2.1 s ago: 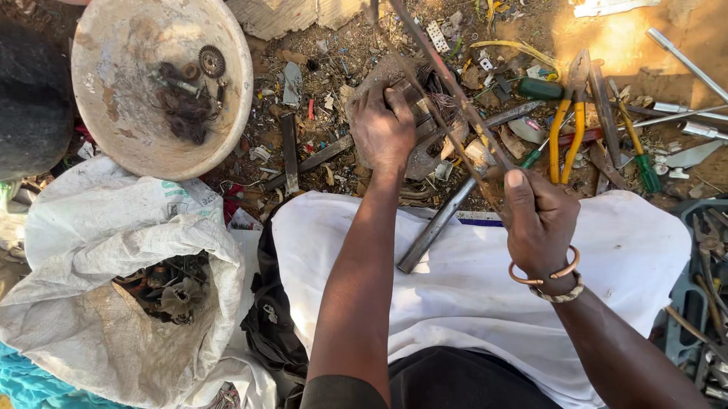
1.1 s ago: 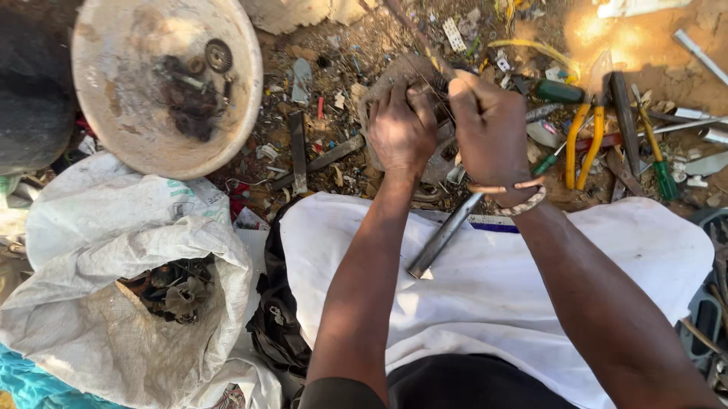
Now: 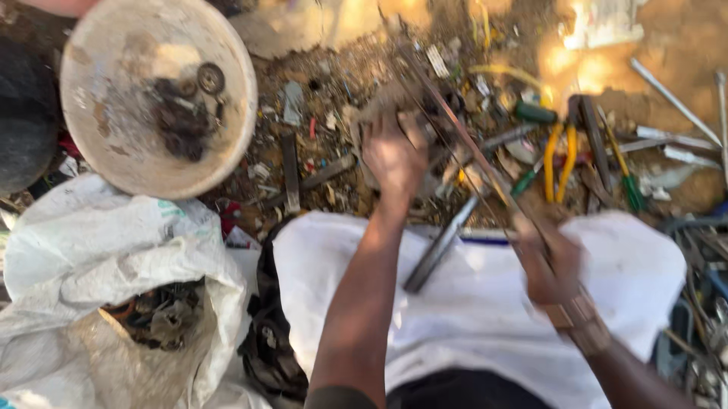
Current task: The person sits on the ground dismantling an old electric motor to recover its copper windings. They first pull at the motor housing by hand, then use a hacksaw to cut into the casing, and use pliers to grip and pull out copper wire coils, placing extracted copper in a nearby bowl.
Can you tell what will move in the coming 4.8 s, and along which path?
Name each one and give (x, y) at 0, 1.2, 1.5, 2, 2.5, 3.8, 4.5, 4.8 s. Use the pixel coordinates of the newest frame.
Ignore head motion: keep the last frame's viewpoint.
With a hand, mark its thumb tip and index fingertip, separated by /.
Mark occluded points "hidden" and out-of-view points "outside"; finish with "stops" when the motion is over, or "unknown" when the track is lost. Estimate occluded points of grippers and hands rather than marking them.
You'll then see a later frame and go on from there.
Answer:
rusty hacksaw: (466, 148) (415, 93) (418, 100) (414, 92) (418, 84) (411, 111) (396, 87) (442, 144)
old electric motor: (427, 131) (421, 132) (418, 135) (416, 140) (409, 135) stops
left hand: (403, 116)/(398, 108) (405, 119)/(392, 107) (403, 119)/(391, 105) (408, 131)/(388, 111) (397, 186)/(392, 107) (411, 183)/(385, 111) (416, 180)/(384, 119) (418, 180)/(380, 120)
right hand: (514, 208)/(512, 185) (461, 157)/(453, 147) (467, 175)/(462, 188) (459, 160)/(460, 178) (461, 147)/(448, 135) (462, 173)/(457, 159) (450, 161)/(458, 170) (485, 203)/(478, 178)

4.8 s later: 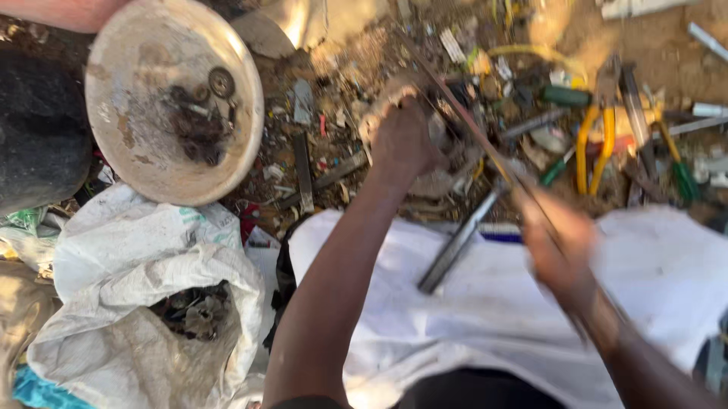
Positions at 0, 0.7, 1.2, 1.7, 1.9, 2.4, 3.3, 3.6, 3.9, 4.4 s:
rusty hacksaw: (469, 131) (464, 115) (500, 164) (489, 146) (420, 67) (458, 103) (481, 146) (442, 79) (456, 101) (435, 64)
left hand: (444, 165)/(403, 105) (450, 169)/(404, 105) (442, 161)/(404, 110) (442, 170)/(402, 110) (434, 171)/(410, 102) (438, 168)/(406, 94) (439, 169)/(405, 92) (437, 166)/(400, 89) (440, 166)/(400, 98) (440, 163)/(413, 109)
right hand: (516, 192)/(508, 164) (522, 183)/(519, 155) (562, 233)/(556, 201) (548, 207)/(539, 177) (481, 150)/(480, 121) (516, 195)/(514, 169) (532, 215)/(526, 189) (498, 163)/(492, 168) (520, 184)/(506, 172) (482, 144)/(477, 167)

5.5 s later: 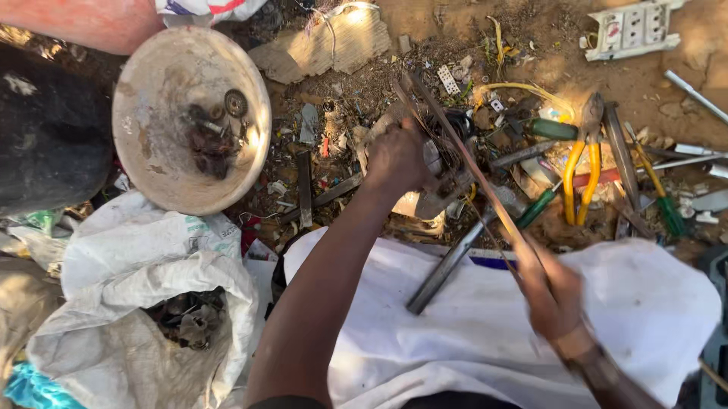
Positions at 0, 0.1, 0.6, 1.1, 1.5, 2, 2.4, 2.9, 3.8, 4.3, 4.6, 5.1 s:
rusty hacksaw: (469, 170) (474, 175) (452, 137) (424, 92) (433, 118) (429, 120) (407, 94) (434, 108) (417, 95) (454, 127) (457, 153) (474, 182)
left hand: (434, 188)/(405, 135) (437, 191)/(404, 139) (435, 189)/(401, 127) (434, 188)/(407, 135) (434, 186)/(399, 123) (438, 189)/(411, 139) (437, 189)/(400, 128) (432, 195)/(405, 132) (437, 187)/(413, 138) (438, 183)/(418, 126) (430, 159)/(399, 124) (409, 139)/(389, 126)
right hand: (517, 238)/(503, 214) (525, 243)/(509, 226) (502, 213)/(495, 213) (489, 181)/(485, 208) (492, 207)/(480, 210) (493, 207)/(491, 222) (466, 185)/(456, 169) (477, 179)/(473, 193) (464, 173)/(466, 197) (515, 226)/(498, 212) (521, 228)/(495, 207) (530, 264)/(514, 256)

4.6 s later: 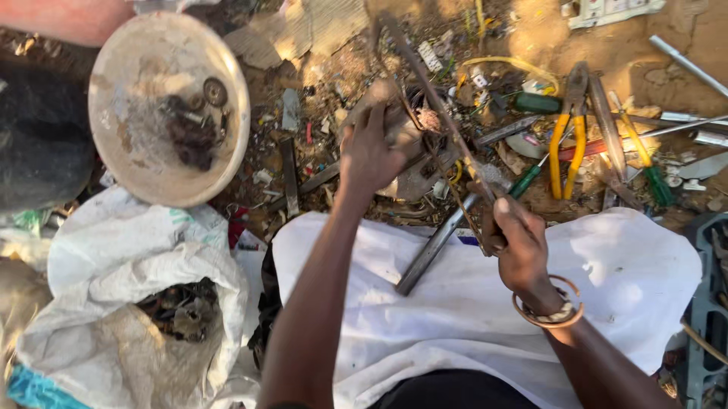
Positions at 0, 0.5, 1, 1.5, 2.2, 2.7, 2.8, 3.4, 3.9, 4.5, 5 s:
rusty hacksaw: (438, 125) (454, 154) (451, 154) (435, 134) (429, 113) (426, 137) (436, 130) (411, 89) (457, 135) (563, 124) (601, 71)
left hand: (414, 135)/(382, 102) (392, 116)/(371, 103) (388, 111)/(386, 113) (389, 111)/(389, 120) (388, 108)/(381, 107) (382, 104)/(378, 110) (383, 100)/(376, 98) (389, 102)/(387, 116) (387, 108)/(390, 114) (383, 103)/(380, 108) (384, 105)/(384, 115)
right hand: (505, 197)/(480, 178) (515, 234)/(500, 228) (516, 220)/(501, 232) (486, 217)/(480, 193) (477, 176)/(478, 212) (483, 213)/(471, 208) (494, 201)/(477, 190) (469, 145)/(451, 145) (488, 220)/(493, 231) (621, 223)/(589, 212) (581, 130)/(592, 129)

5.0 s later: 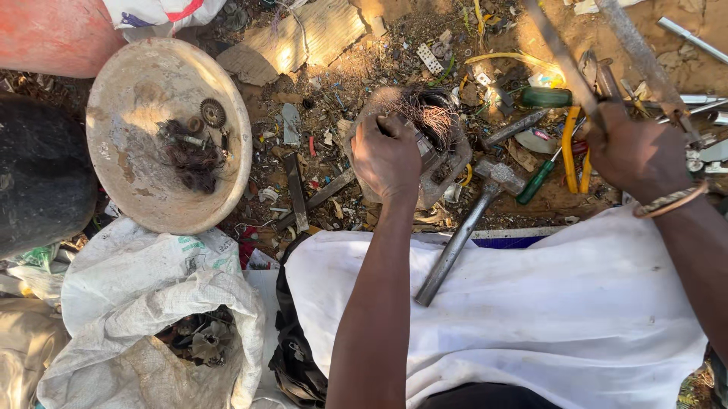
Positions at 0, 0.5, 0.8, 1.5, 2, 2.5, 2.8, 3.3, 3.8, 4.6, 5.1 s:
rusty hacksaw: (609, 62) (579, 94) stops
bundle of copper wire: (435, 118) (423, 112) (417, 115) (415, 112) (407, 105) (410, 106) (417, 105) (422, 106) (434, 112) (466, 136) (477, 150)
right hand: (590, 122)/(601, 120) (440, 137)/(443, 93) (447, 126)/(434, 108) (442, 112)/(441, 108) (418, 127)/(420, 103) (429, 116)/(433, 111) (435, 122)/(439, 121) (430, 116)/(448, 118) (441, 113)/(457, 112) (491, 128)/(486, 133) (507, 150)/(504, 153)

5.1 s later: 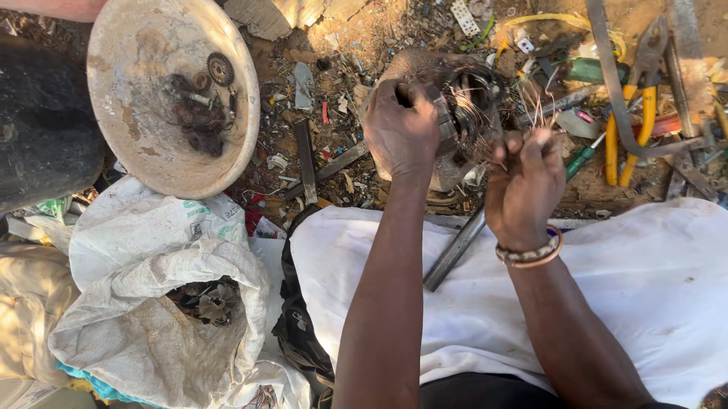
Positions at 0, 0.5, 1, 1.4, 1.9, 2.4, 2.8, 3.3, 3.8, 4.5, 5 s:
old electric motor: (447, 107) (451, 111) (448, 113) (449, 116) (450, 117) (448, 116) (447, 113) (453, 112) (460, 110) (468, 108) (454, 114)
bundle of copper wire: (512, 131) (523, 135) (520, 139) (518, 154) (515, 180) (517, 162) (544, 200) (659, 200) (171, 80) (203, 120) (203, 120)
thin copper wire strands: hidden hidden hidden hidden hidden hidden hidden hidden hidden (614, 138) (518, 153)
left hand: (409, 88)/(405, 89) (415, 80)/(414, 89) (412, 77)/(412, 89) (411, 79)/(414, 90) (416, 75)/(418, 90) (413, 78)/(415, 87) (409, 78)/(412, 91) (423, 70)/(421, 82) (469, 61)/(459, 60) (437, 59)/(436, 69) (412, 73)/(415, 79)
right hand: (545, 133)/(542, 136) (561, 131)/(544, 141) (550, 120)/(534, 118) (499, 169)/(510, 151) (502, 181)/(507, 168) (495, 173)/(500, 155) (537, 200)/(529, 205) (625, 177)/(615, 173) (171, 91)/(147, 43) (603, 120)/(605, 115) (525, 176)/(528, 168)

